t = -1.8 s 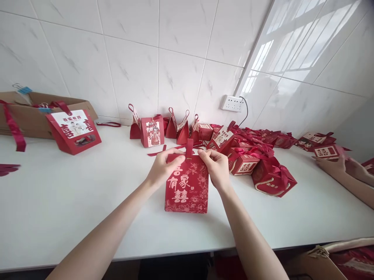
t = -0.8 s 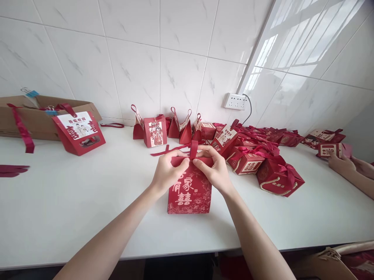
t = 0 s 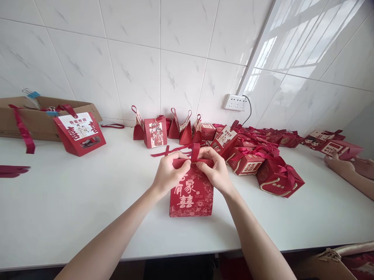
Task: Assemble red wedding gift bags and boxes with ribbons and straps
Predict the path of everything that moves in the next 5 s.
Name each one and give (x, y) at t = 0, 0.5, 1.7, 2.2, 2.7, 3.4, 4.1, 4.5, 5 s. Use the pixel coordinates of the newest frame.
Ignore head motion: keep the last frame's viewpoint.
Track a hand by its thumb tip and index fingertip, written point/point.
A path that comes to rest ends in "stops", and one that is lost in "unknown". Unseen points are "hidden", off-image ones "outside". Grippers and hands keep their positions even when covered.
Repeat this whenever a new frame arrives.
red floral gift bag with strap loop: (192, 191) (191, 189) (191, 192) (201, 173) (206, 175) (196, 192) (192, 204) (194, 204) (192, 207)
left hand: (190, 161)/(189, 164) (189, 159)/(188, 162) (181, 154)/(183, 163) (173, 144)/(187, 143) (173, 143)/(189, 149) (188, 162)/(179, 171) unknown
right hand: (198, 163)/(198, 156) (197, 160)/(199, 148) (204, 154)/(203, 157) (210, 147)/(207, 153) unknown

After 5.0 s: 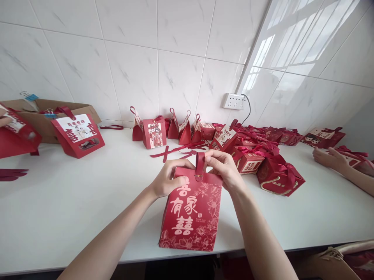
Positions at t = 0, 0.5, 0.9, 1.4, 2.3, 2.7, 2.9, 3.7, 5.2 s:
red floral gift bag with strap loop: (192, 208) (191, 209) (189, 209) (187, 207) (190, 209) (190, 208) (192, 210) (192, 212) (180, 188)
left hand: (191, 179)/(194, 176) (191, 180)/(193, 179) (189, 180)/(191, 180) (180, 171)/(187, 167) (180, 175)/(191, 170) (181, 175)/(188, 173) (182, 178)/(189, 176) (184, 180)/(190, 176) unknown
right hand: (205, 156)/(203, 160) (205, 156)/(209, 165) (205, 154)/(208, 165) (209, 163)/(208, 173) (210, 163)/(212, 174) (210, 163)/(211, 174) (213, 164)/(213, 174) (216, 165)/(215, 175) (191, 157)/(193, 162)

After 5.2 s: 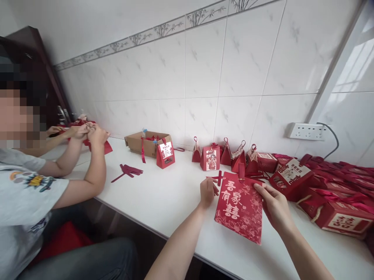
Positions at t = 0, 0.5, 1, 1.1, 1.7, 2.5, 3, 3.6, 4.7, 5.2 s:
red floral gift bag with strap loop: (240, 206) (202, 274) outside outside outside hidden hidden hidden hidden hidden
right hand: (251, 182)/(252, 188) (229, 218)/(231, 231) (233, 227)/(234, 244) (229, 227)/(231, 242) (237, 249)/(245, 275) outside outside outside unknown

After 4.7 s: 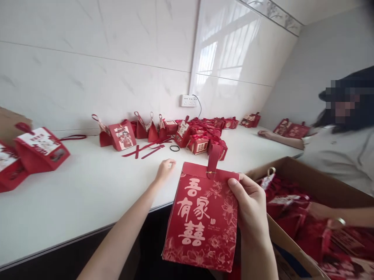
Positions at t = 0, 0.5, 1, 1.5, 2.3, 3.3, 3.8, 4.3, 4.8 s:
red floral gift bag with strap loop: (202, 216) (235, 246) (303, 268) (226, 233) (247, 250) outside outside outside hidden
right hand: (227, 179)/(226, 186) (271, 208)/(265, 216) (259, 192)/(236, 184) (263, 190)/(257, 203) (281, 200)/(271, 211) outside outside outside (303, 221)/(320, 238)

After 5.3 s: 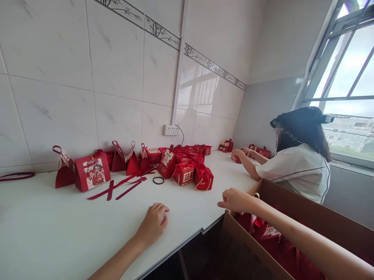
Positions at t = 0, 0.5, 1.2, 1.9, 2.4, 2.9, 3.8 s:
red gift box with ribbon bow and rope handles: (203, 179) (201, 178) (201, 196) (142, 191) (148, 191) stops
left hand: (165, 216)/(171, 214) (161, 208)/(164, 207) (163, 209)/(164, 204) (137, 187)/(132, 182) (146, 194)/(139, 184) (150, 188)/(145, 176) (147, 189)/(138, 181)
right hand: (220, 203)/(228, 209) (199, 178)/(207, 171) (197, 189)/(202, 175) (144, 191)/(149, 177) (158, 176)/(154, 181) (158, 179)/(155, 173) (160, 175)/(161, 179)

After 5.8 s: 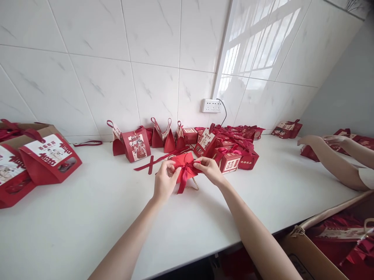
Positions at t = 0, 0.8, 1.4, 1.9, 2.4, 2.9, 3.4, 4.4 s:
left hand: (178, 165)/(175, 165) (175, 162)/(170, 163) (176, 163)/(171, 163) (177, 165)/(172, 173) (172, 163)/(167, 172) stops
right hand: (193, 161)/(194, 162) (194, 165)/(197, 165) (194, 166)/(197, 166) (197, 161)/(202, 168) stops

